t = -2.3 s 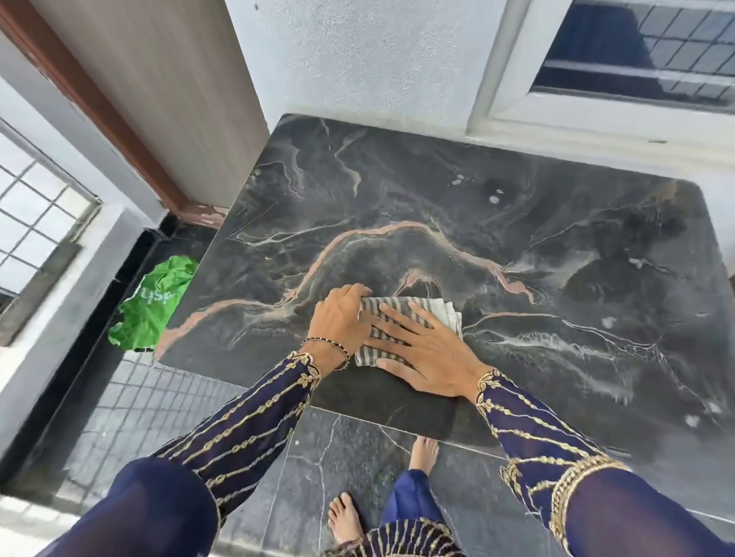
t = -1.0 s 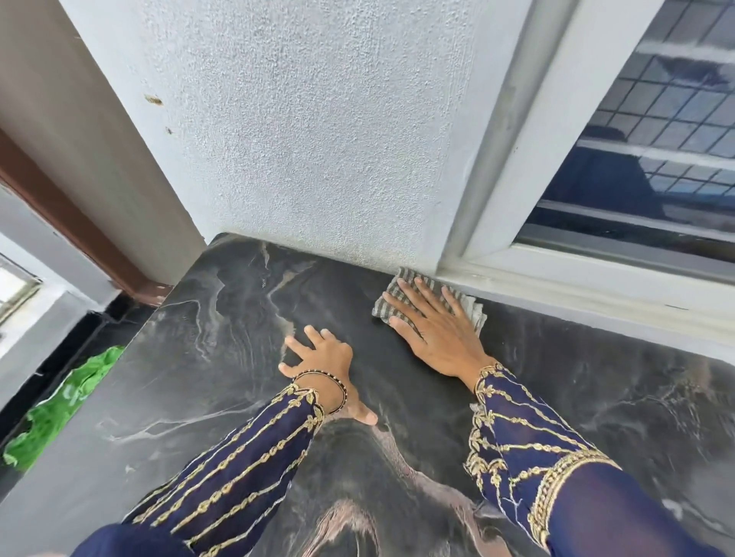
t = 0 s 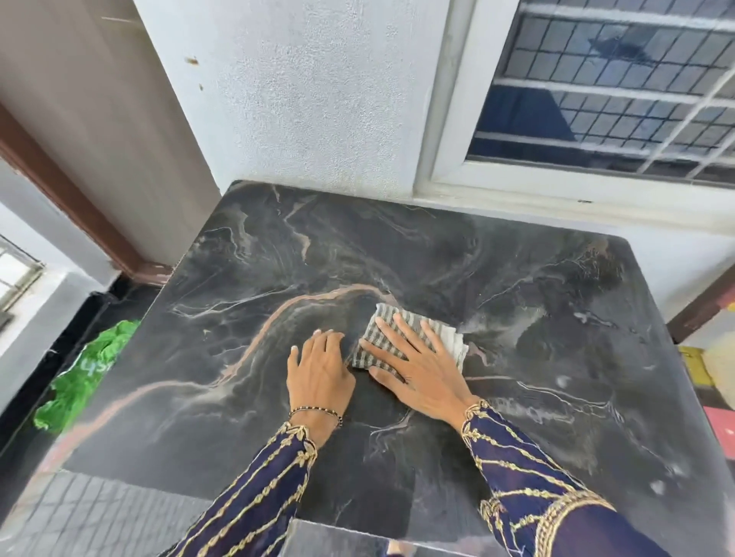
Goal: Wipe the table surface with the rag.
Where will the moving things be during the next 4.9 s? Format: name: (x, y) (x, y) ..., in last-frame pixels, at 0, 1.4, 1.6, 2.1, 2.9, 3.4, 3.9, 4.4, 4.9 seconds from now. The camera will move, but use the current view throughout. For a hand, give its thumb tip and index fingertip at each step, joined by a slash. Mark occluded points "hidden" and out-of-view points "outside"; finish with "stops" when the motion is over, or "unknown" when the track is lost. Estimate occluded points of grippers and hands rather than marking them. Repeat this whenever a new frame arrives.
striped grey rag: (409, 342) (465, 362) (470, 313) (474, 229) (519, 249) (513, 371) (553, 533) (597, 492) (586, 342)
left hand: (333, 359)/(340, 331) (416, 365)/(415, 348) (427, 319)/(423, 301) (463, 310)/(413, 260) (466, 310)/(418, 276) (452, 403)/(466, 368) (475, 486)/(490, 452) (544, 468)/(545, 450) (576, 372)/(569, 346)
right hand: (376, 368)/(365, 339) (435, 383)/(419, 356) (441, 333)/(427, 309) (450, 238)/(441, 219) (489, 256)/(484, 233) (480, 399)/(465, 364) outside/(492, 523) (564, 525)/(539, 479) (566, 360)/(537, 334)

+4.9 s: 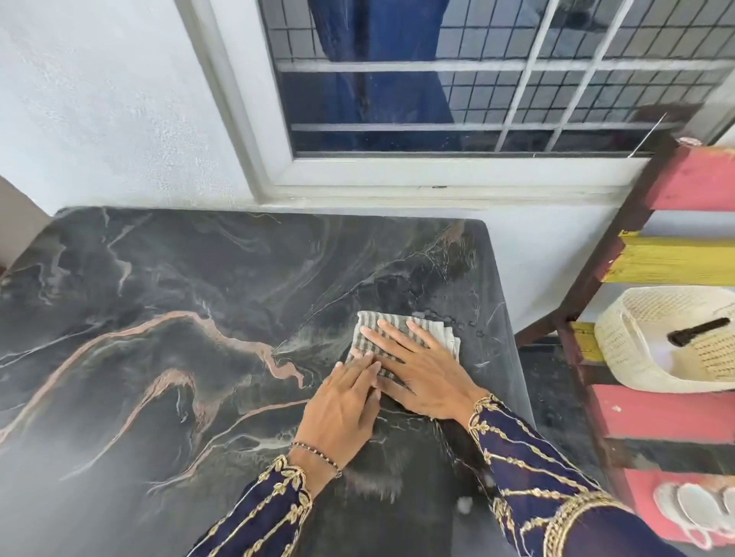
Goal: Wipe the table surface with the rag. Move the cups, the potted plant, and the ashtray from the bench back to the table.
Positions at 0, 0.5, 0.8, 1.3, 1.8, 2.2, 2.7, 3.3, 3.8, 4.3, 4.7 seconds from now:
striped grey rag: (404, 349) (404, 257) (406, 243) (466, 248) (468, 342) (488, 444) (489, 518) (338, 540) (356, 494) (537, 422) (689, 378)
left hand: (378, 387)/(381, 357) (379, 274)/(381, 253) (381, 277)/(382, 261) (403, 299)/(405, 285) (420, 365)/(424, 342) (417, 474)/(425, 443) (343, 541)/(354, 506) outside/(233, 541) (297, 537)/(305, 473) (540, 433)/(542, 423) (717, 382)/(716, 382)
right hand: (375, 374)/(360, 345) (380, 263)/(366, 241) (384, 246)/(374, 224) (443, 243)/(450, 222) (444, 368)/(432, 336) (463, 510)/(448, 462) outside/(436, 541) outside/(265, 537) outside/(335, 508) (655, 424)/(593, 401) outside

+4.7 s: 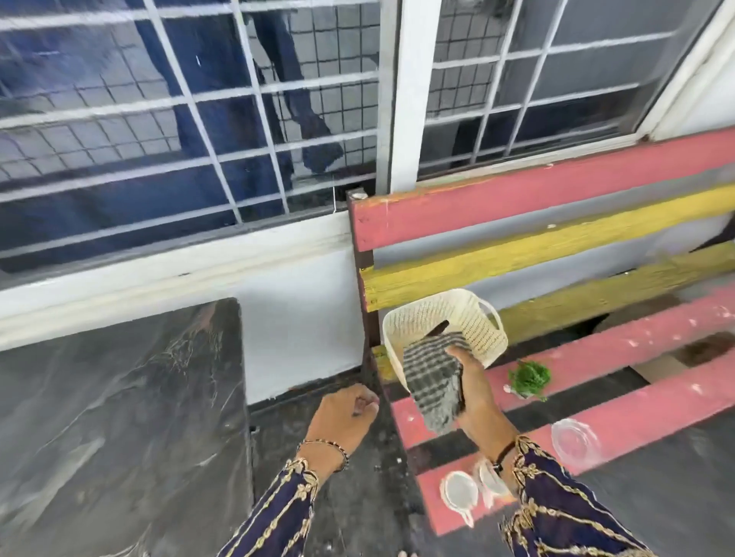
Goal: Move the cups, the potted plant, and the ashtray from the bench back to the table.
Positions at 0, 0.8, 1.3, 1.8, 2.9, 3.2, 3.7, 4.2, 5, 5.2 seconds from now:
striped grey rag: (435, 377) (455, 355) stops
white cup: (459, 493) (459, 493) (462, 490) (454, 488) outside outside outside hidden hidden hidden
white cup: (493, 480) (493, 480) (493, 471) (486, 470) outside outside outside outside stops
left hand: (374, 404)/(379, 402) (432, 425)/(434, 429) (454, 478)/(444, 466) (441, 474)/(438, 464) outside outside outside outside (319, 489)/(315, 467) (438, 456)/(432, 438)
right hand: (439, 349)/(432, 356) (496, 363)/(486, 363) (489, 490)/(492, 452) (478, 485)/(483, 448) outside outside outside outside (343, 476)/(357, 446) (467, 455)/(473, 432)

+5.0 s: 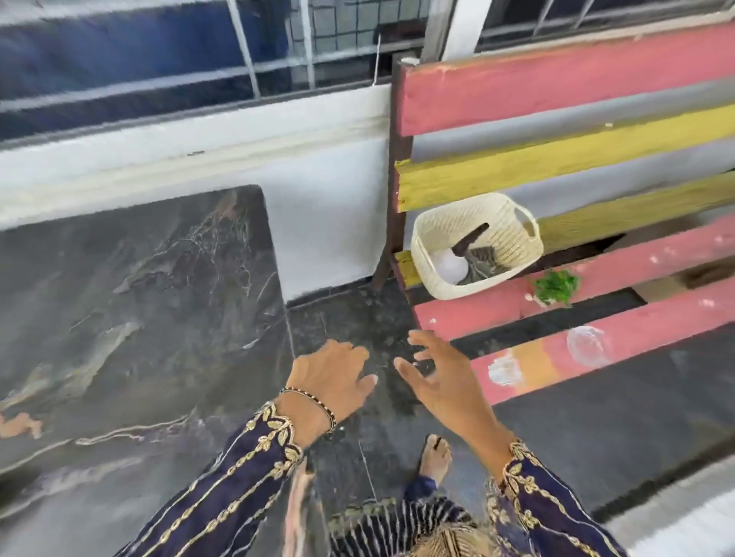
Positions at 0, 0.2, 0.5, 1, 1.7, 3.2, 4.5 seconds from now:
small green potted plant: (555, 288) (555, 288) (555, 288) (563, 287) (493, 314) outside outside
clear glass ashtray: (588, 346) (588, 346) (588, 346) (585, 343) (522, 347) (54, 260) outside
left hand: (379, 369)/(368, 351) (483, 348)/(473, 333) (550, 307)/(560, 286) (558, 295)/(572, 276) (496, 327)/(495, 299) outside outside
right hand: (396, 360)/(407, 336) (504, 350)/(509, 331) (560, 353)/(573, 334) (566, 355)/(579, 324) (494, 368)/(508, 319) (80, 290)/(81, 238) outside

